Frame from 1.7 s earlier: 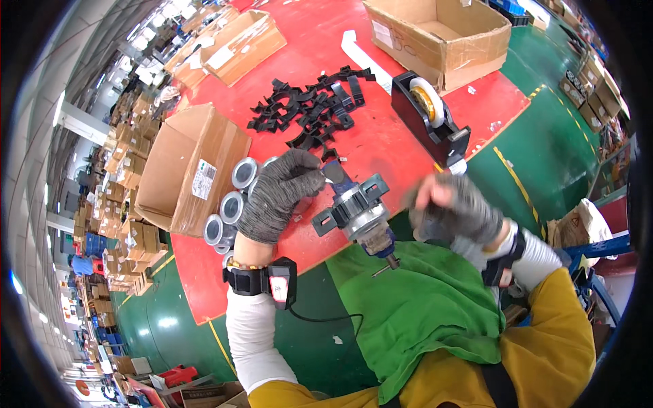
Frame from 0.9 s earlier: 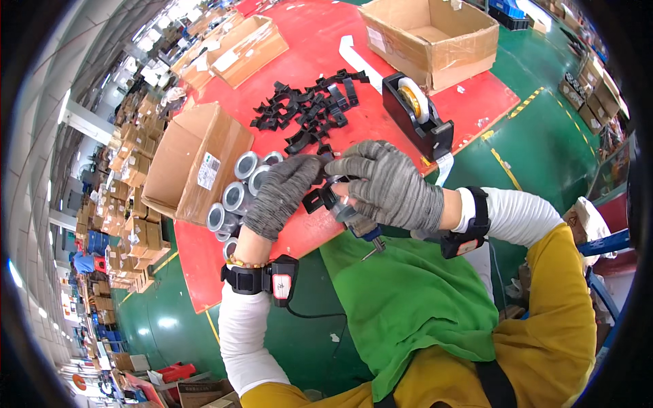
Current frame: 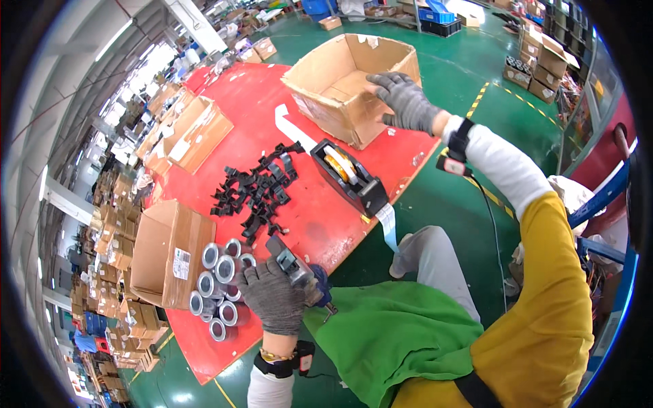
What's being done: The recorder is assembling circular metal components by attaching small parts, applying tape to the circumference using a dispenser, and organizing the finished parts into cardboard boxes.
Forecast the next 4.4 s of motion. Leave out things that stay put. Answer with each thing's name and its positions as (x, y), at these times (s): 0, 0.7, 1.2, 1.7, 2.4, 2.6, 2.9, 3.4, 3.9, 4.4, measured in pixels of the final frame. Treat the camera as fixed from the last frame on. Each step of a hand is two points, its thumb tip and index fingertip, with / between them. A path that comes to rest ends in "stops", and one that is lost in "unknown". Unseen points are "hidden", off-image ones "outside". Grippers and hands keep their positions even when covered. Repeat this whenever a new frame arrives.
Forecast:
metal ring with black bracket attached: (294, 270) (301, 262) (292, 259) (262, 285) outside (387, 3) (340, 82) (337, 105) hidden hidden
large open cardboard box: (350, 88) (362, 95) (358, 101) stops
thin metal vise handle: (330, 313) (330, 313) (327, 313) (341, 304) stops
left hand: (305, 275)/(273, 261) (306, 264)/(278, 259) (293, 270)/(273, 253) (277, 285)/(243, 273) (254, 342)/(249, 333) (260, 354)/(254, 345) (271, 342)/(265, 336) (270, 340)/(265, 333) (269, 345)/(261, 331) (214, 323)/(204, 315)
right hand: (380, 113)/(372, 88) (386, 138)/(391, 116) (323, 331)/(313, 320) (353, 297)/(338, 249) outside/(417, 2) outside/(383, 14) (335, 75)/(344, 84) (345, 123)/(339, 121) (308, 70)/(301, 59) (410, 171)/(392, 152)

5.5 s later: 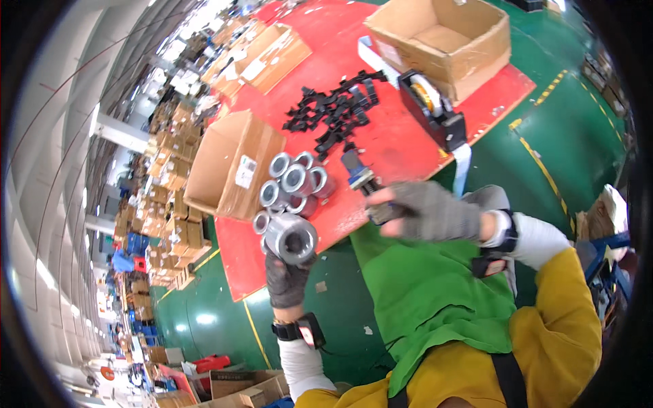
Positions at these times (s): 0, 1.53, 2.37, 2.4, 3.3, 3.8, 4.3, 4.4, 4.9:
silver metal ring: (291, 240) (360, 189) stops
long white label strip: (384, 67) (384, 67) (384, 67) (384, 67) (455, 173) (379, 63) stops
small label sticker: hidden hidden hidden hidden hidden (498, 207) (489, 210) (492, 207) (443, 170)
left hand: (273, 262)/(283, 232) (365, 204)/(348, 183) (434, 245)/(430, 237) (439, 235)/(433, 225) (467, 200)/(464, 194) (446, 252)/(457, 216) (315, 167)/(302, 156) (319, 167)/(308, 156) (317, 142)/(317, 154)
right hand: (391, 234)/(378, 201) (385, 260)/(390, 246) (464, 179)/(464, 157) (465, 182)/(465, 159) (475, 195)/(479, 186) (484, 207)/(491, 203) (477, 212)/(482, 208) (479, 211)/(485, 207) (450, 179)/(457, 176)

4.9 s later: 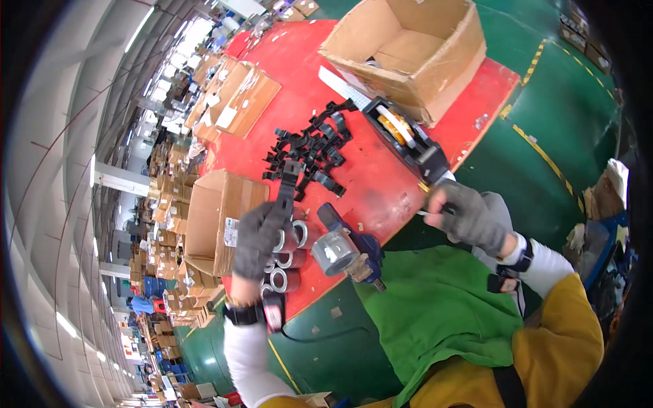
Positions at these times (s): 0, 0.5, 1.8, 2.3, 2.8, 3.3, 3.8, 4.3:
black plastic bracket: (289, 186) (397, 257) (393, 274) (311, 253) (317, 248) stops
small label sticker: (423, 213) (391, 241) (394, 253) hidden hidden hidden hidden hidden
left hand: (282, 208)/(287, 217) (388, 275)/(390, 273) (384, 292)/(385, 287) (307, 256)/(315, 257) (292, 281)/(304, 291) (432, 191)/(463, 196) (401, 158)/(441, 160) (422, 145)/(448, 158)
right hand: (433, 222)/(440, 217) (399, 252)/(409, 241) (399, 256)/(396, 238) (327, 228)/(331, 222) (381, 197)/(386, 193) (410, 137)/(410, 124) (505, 254)/(510, 247) (505, 244)/(508, 240)

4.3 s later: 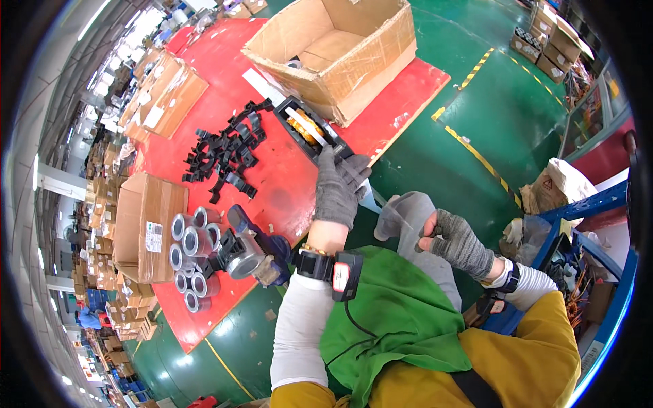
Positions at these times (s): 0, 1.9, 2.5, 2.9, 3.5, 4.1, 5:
piece of clear tape: (400, 219) (303, 316) (301, 306) (315, 302) (270, 277) (234, 243) (217, 225)
left hand: (331, 145)/(362, 158) (169, 259)/(223, 222) (273, 303)/(280, 297) (308, 298)/(312, 293) (303, 289)/(313, 291) (225, 235)/(232, 224) (207, 222)/(206, 207)
right hand: (424, 242)/(427, 237) (319, 335)/(315, 321) (322, 325)/(319, 311) (330, 316)/(331, 307) (258, 273)/(257, 269) (264, 253)/(239, 256) (223, 233)/(232, 225)

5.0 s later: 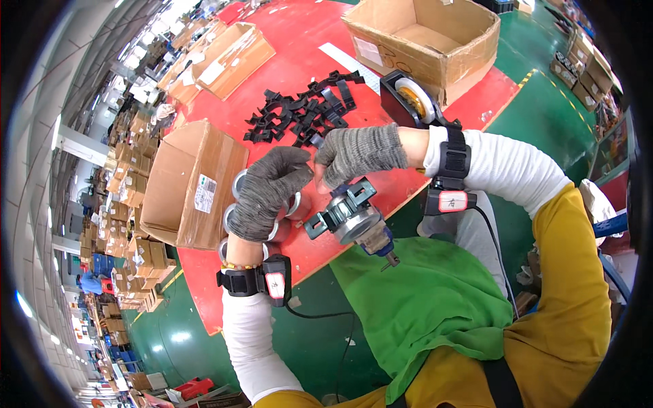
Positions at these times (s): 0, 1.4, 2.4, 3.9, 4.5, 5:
silver metal ring: (353, 221) (357, 216) (335, 213) (411, 64) hidden hidden
black plastic bracket: (340, 208) (352, 195) (320, 207) hidden hidden hidden
thin metal vise handle: (390, 263) (393, 263) (402, 254) stops
left hand: (306, 174)/(303, 159) (369, 226)/(343, 187) (336, 212)/(314, 190) (297, 316)/(290, 305) (282, 313)/(278, 303) (252, 266)/(251, 267)
right hand: (322, 191)/(326, 185) (391, 248)/(387, 243) (420, 243)/(415, 219) (428, 67)/(426, 68) (415, 34)/(415, 36) (453, 38)/(441, 31)

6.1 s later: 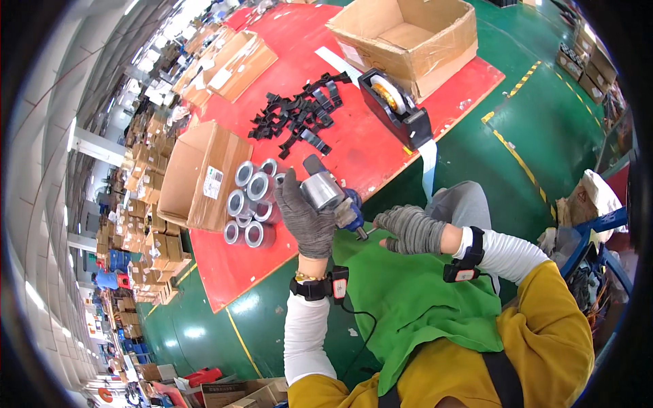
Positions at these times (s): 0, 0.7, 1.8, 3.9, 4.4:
black plastic bracket: (315, 142) (315, 142) (315, 142) (301, 139) (350, 200)
long white label strip: (340, 64) (340, 64) (418, 174) (341, 62) (341, 62)
small label sticker: hidden hidden hidden (465, 200) (356, 190)
thin metal vise handle: (366, 234) (355, 241) (366, 233) (366, 233) hidden
left hand: (333, 194)/(290, 171) (330, 205)/(292, 173) (440, 191)/(436, 184) (300, 138)/(293, 142) (354, 222)/(357, 224)
right hand: (385, 244)/(378, 224) (347, 263)/(344, 248) (455, 192)/(455, 175) (458, 206)/(464, 200) (365, 202)/(373, 193)

